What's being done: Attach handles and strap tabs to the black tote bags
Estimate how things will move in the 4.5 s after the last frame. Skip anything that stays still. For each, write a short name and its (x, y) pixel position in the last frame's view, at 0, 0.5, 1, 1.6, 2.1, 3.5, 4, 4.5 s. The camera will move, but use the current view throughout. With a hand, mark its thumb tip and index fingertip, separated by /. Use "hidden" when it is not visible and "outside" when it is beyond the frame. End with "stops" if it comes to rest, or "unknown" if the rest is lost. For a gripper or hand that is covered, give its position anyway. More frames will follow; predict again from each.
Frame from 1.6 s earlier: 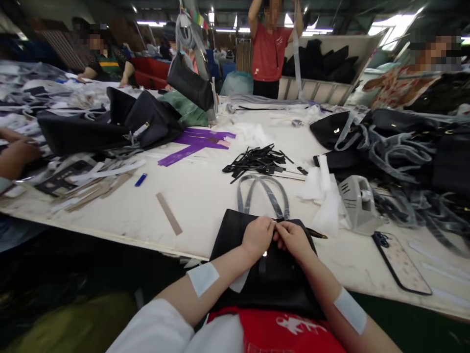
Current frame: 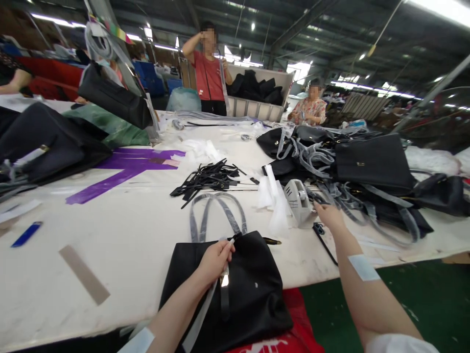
black tote bag with wrapped handles: (224, 292) (225, 288) (223, 296) (212, 310) (220, 301) (227, 302) stops
white wrapping strip: (204, 309) (208, 301) (198, 314) (190, 324) (198, 319) (191, 352) (221, 254) outside
small piece of clear tape: (312, 203) (316, 218) (315, 223) (230, 243) (231, 247) hidden hidden hidden
left hand: (234, 244)/(233, 254) (234, 243)/(233, 253) (232, 244)/(234, 255) (231, 248)/(236, 255) (232, 249)/(234, 254) (239, 272)/(242, 277) (229, 270)/(234, 253) (228, 260)/(231, 271)
right hand: (314, 204)/(314, 210) (318, 218)/(316, 222) (316, 221)/(316, 226) (229, 242)/(235, 253) (233, 244)/(238, 255) (230, 268)/(241, 276) (239, 244)/(237, 265) (234, 259)/(234, 269)

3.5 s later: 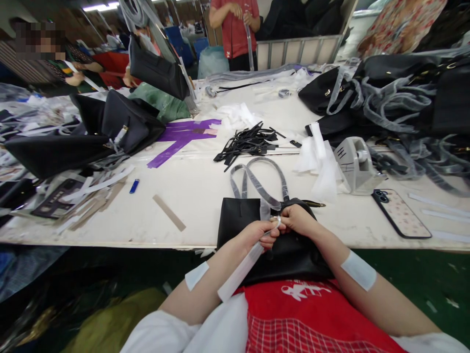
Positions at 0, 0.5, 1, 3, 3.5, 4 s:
black tote bag with wrapped handles: (270, 243) (271, 243) (269, 242) (277, 230) (145, 139) (82, 95)
white wrapping strip: (244, 268) (263, 207) (244, 270) (261, 222) (142, 145) (83, 106)
left hand: (280, 224)/(282, 228) (270, 221)/(274, 209) (269, 213)/(272, 222) (242, 207)/(246, 205) unknown
right hand: (271, 220)/(281, 228) (280, 200)/(278, 219) (275, 213)/(275, 221) unknown

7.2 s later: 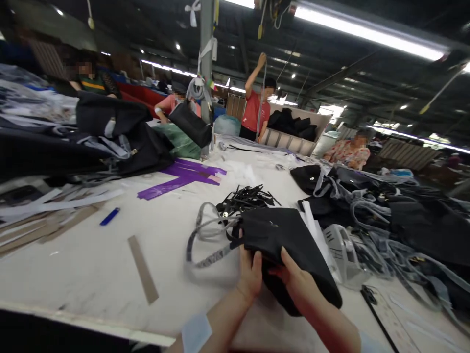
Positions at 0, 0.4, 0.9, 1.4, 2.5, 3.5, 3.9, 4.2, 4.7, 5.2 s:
black tote bag with gold clasp: (288, 253) (280, 238) (285, 245) (251, 281) (265, 300) (255, 275) (254, 281) (260, 293) (277, 308) (269, 299)
black strap tab with gold buckle: hidden hidden hidden hidden hidden (265, 211) (271, 216) (291, 208) (244, 219) (256, 225)
left hand: (258, 250)/(251, 231) (258, 244)/(245, 231) (239, 237)/(239, 232) (224, 217)/(228, 222) (225, 237)/(228, 245) (223, 233)/(226, 242) (223, 232)/(226, 240) (236, 229)/(235, 223) (254, 222)/(260, 225) (255, 212)/(260, 214)
right hand: (283, 250)/(269, 257) (292, 291)/(276, 286) (334, 246)/(331, 247) (339, 262)/(335, 266) (311, 264)/(308, 258) (263, 209)/(265, 208) (271, 211)/(271, 214) (294, 208)/(291, 211) (269, 273)/(266, 274) unknown

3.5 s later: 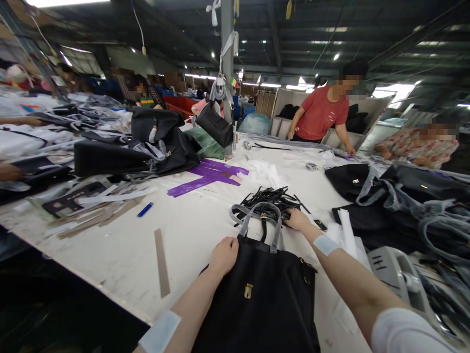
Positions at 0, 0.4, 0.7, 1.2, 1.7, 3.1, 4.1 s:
black tote bag with gold clasp: (261, 299) (260, 304) (257, 319) (269, 345) (268, 329) (257, 325) (262, 308)
black strap tab with gold buckle: (286, 218) (294, 225) (317, 220) (252, 230) (267, 238) (282, 258) (294, 247)
left hand: (235, 239)/(238, 248) (235, 238)/(238, 247) (245, 238)/(246, 231) (262, 235)/(271, 238) (267, 222)/(273, 225) (269, 248)/(270, 238) (296, 252)/(296, 252)
right hand: (285, 216)/(287, 214) (293, 220)/(294, 222) (321, 221)/(317, 224) (277, 301)/(274, 301) unknown

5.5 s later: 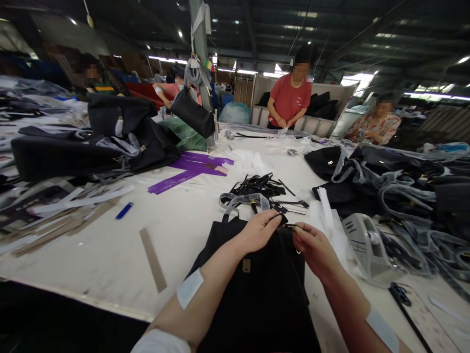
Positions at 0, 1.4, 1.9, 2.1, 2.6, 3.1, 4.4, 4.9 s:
black tote bag with gold clasp: (253, 289) (255, 251) (253, 252) (250, 274) (246, 289) (245, 291) (253, 288) (251, 289)
black strap tab with gold buckle: (285, 223) (279, 223) (279, 225) (281, 227) (282, 226) (283, 236) (282, 245) (275, 259)
left hand: (283, 219)/(281, 229) (280, 219)/(278, 219) (281, 224)/(279, 221) (277, 228)/(279, 227) (279, 232)/(280, 221) (286, 241)/(282, 236) (259, 216)/(258, 217) (278, 222)/(281, 234)
right hand: (296, 228)/(296, 233) (282, 231)/(284, 231) (280, 231)/(283, 237) (284, 233)/(283, 239) (288, 223)/(293, 239) (287, 231)/(288, 241) (287, 255)/(299, 271) (274, 278)/(284, 296)

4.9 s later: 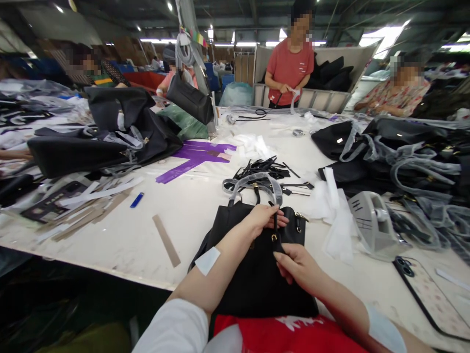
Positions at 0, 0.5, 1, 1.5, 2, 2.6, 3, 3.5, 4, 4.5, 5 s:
black strap tab with gold buckle: (275, 238) (273, 234) (272, 228) (269, 217) (265, 230) (270, 219) (273, 219) (279, 222) (280, 230) (279, 233) (276, 228)
white wrapping strip: hidden hidden (349, 215) (347, 232) (256, 291) (239, 270) (247, 270) (251, 269) (255, 275) (258, 276) (256, 273)
right hand: (273, 255)/(282, 270) (275, 250)/(279, 261) (329, 241)/(326, 240) (358, 238)/(352, 239) (284, 227)/(285, 230) (274, 209)/(276, 217) (277, 209)/(277, 217) (280, 213)/(281, 221) (278, 220)/(282, 226) (275, 224)/(283, 232) (272, 219)/(271, 226)

